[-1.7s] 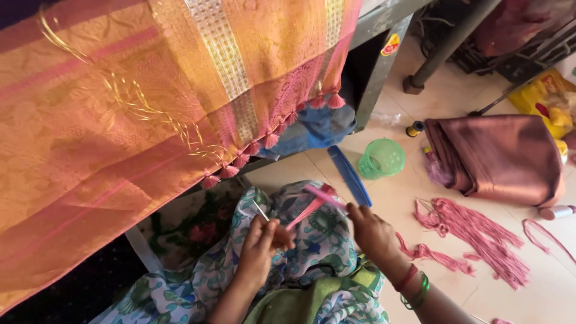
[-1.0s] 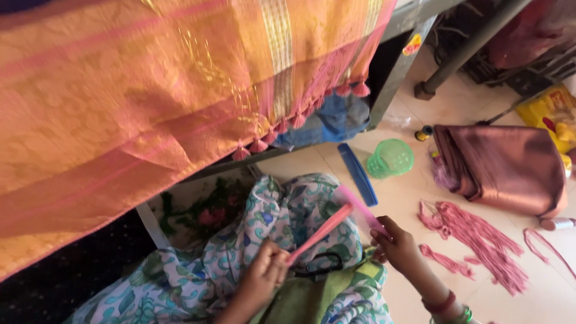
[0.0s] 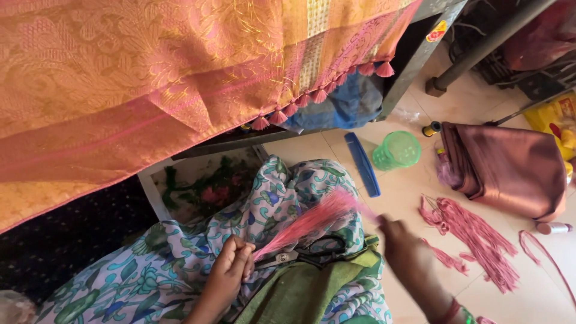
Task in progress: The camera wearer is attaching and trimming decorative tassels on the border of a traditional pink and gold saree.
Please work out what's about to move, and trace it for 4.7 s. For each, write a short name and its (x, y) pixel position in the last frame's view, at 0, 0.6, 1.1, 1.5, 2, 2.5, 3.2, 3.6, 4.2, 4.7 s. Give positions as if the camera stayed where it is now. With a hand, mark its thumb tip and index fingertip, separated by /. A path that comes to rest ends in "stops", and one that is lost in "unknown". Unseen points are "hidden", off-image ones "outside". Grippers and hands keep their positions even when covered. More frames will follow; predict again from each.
pink comb: (365, 212) (291, 249) (345, 221) (334, 232) (308, 258) stops
pink silk thread bundle with needle: (306, 223) (311, 221) (268, 234) (204, 221) (278, 231) (397, 157) (321, 176) (316, 178) (284, 196) (276, 188)
pink and gold saree: (180, 81) (180, 81) (180, 81) (180, 81) (180, 81) (180, 81) (176, 102) (173, 98) (165, 99) (162, 97)
left hand: (248, 247)/(252, 251) (283, 231)/(284, 232) (177, 229)/(184, 222) (192, 237)/(191, 239) (288, 245)/(283, 235) (268, 210)/(255, 205) (291, 162)/(286, 142) (293, 164)/(284, 135) (284, 154)/(298, 160) (271, 145)/(289, 157)
right hand: (388, 230)/(385, 217) (318, 270)/(308, 247) (364, 242)/(350, 240) (339, 254)/(321, 238) (283, 215)/(282, 213) (558, 76)/(544, 75) (318, 159)/(314, 159) (313, 159)/(310, 151) (303, 175)/(306, 168) (298, 152)/(296, 143)

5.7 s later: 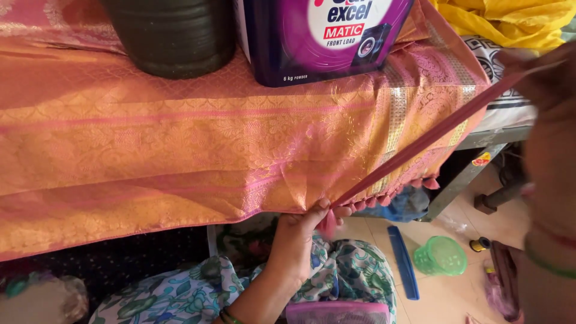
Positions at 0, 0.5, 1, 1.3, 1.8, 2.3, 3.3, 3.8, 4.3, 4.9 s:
pink comb: (338, 313) (338, 313) (338, 313) (338, 313) (338, 313) (330, 320) (374, 239) (337, 292) (312, 288) (312, 288)
pink silk thread bundle with needle: (423, 142) (395, 204) (319, 259) (319, 225) (326, 238) (319, 233) (326, 224) (322, 236) (328, 233) (331, 227)
pink and gold saree: (243, 148) (246, 146) (252, 146) (245, 146) (245, 150) (257, 149) (245, 141) (245, 145) (250, 149) (251, 146)
left hand: (325, 199)/(333, 205) (328, 210)/(329, 201) (327, 214)/(330, 206) (320, 210)/(330, 215) (320, 207)/(326, 207) (329, 198)/(333, 191) (336, 204)/(341, 214) (331, 207)/(337, 218) (332, 225)/(330, 219) (334, 219)/(332, 215)

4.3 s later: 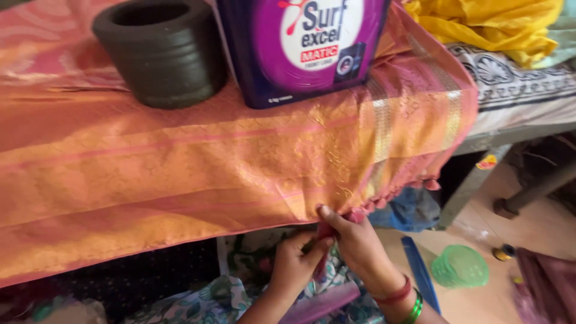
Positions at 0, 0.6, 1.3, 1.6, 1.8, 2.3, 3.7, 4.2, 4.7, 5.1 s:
pink silk thread bundle with needle: (323, 245) (326, 239) (338, 258) (322, 244) (322, 254) (321, 262) (310, 258) (304, 258) (310, 251) (314, 246)
pink and gold saree: (239, 167) (239, 164) (240, 164) (238, 163) (235, 170) (233, 170) (238, 162) (224, 158) (213, 161) (230, 160)
gold thread strand: hidden hidden hidden (346, 179) (349, 195) (334, 218) (329, 247) (307, 217) (318, 217) (326, 217)
left hand: (326, 237)/(325, 231) (328, 231)/(326, 226) (329, 220)/(334, 217) (330, 219)/(333, 214) (330, 221)/(335, 220) (326, 221)/(335, 226) (324, 219)/(329, 228) (320, 227)/(326, 229) (304, 217)/(307, 208) (324, 219)/(327, 223)
right hand: (322, 210)/(316, 203) (335, 212)/(322, 199) (344, 240)/(341, 235) (377, 182)/(363, 168) (366, 203)/(354, 193) (373, 282)/(362, 273) (342, 259)/(340, 249) (317, 222)/(306, 217) (306, 204)/(300, 197) (322, 220)/(317, 204)

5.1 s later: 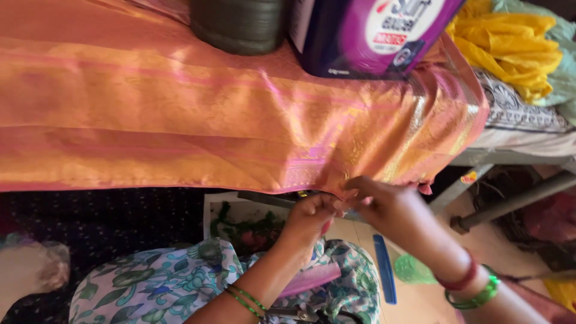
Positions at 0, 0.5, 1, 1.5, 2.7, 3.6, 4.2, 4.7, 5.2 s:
pink silk thread bundle with needle: (325, 227) (324, 232) (323, 238) (322, 244) hidden (340, 223) (344, 223) (347, 224) (349, 224)
pink and gold saree: (261, 131) (260, 134) (277, 134) (265, 137) (308, 128) stops
gold thread strand: (347, 200) (345, 214) (347, 213) (349, 212) (346, 203) (339, 197) (354, 202) stops
left hand: (339, 203)/(341, 208) (332, 208)/(331, 207) (341, 210)/(345, 203) (335, 214)/(335, 214) (346, 204)/(341, 204) (335, 199)/(332, 198) (345, 207)/(347, 201) (337, 203)/(336, 203) (345, 209)/(346, 208)
right hand: (348, 200)/(346, 185) (369, 228)/(358, 220) (339, 192)/(338, 187) (371, 218)/(365, 213) (349, 199)/(342, 200) (348, 202)/(345, 203) (365, 210)/(362, 202) (357, 206)/(352, 189) (364, 207)/(365, 198)

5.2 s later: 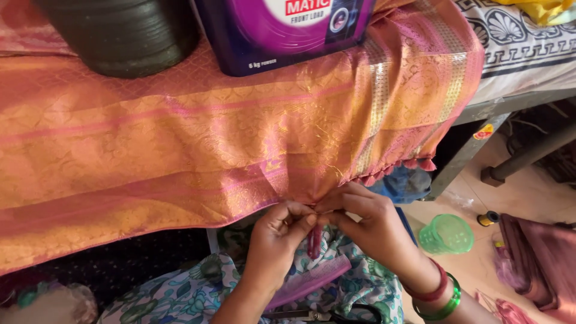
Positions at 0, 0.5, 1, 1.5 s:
pink silk thread bundle with needle: (314, 239) (308, 230) (311, 216) (310, 234)
gold thread strand: (315, 212) (317, 211) (320, 197) (311, 203)
left hand: (313, 218)/(313, 218) (324, 223)/(321, 215) (300, 212)/(311, 181) (302, 202)/(301, 201)
right hand: (326, 218)/(324, 208) (329, 206)/(330, 202) (335, 205)/(328, 196) (336, 215)/(316, 202)

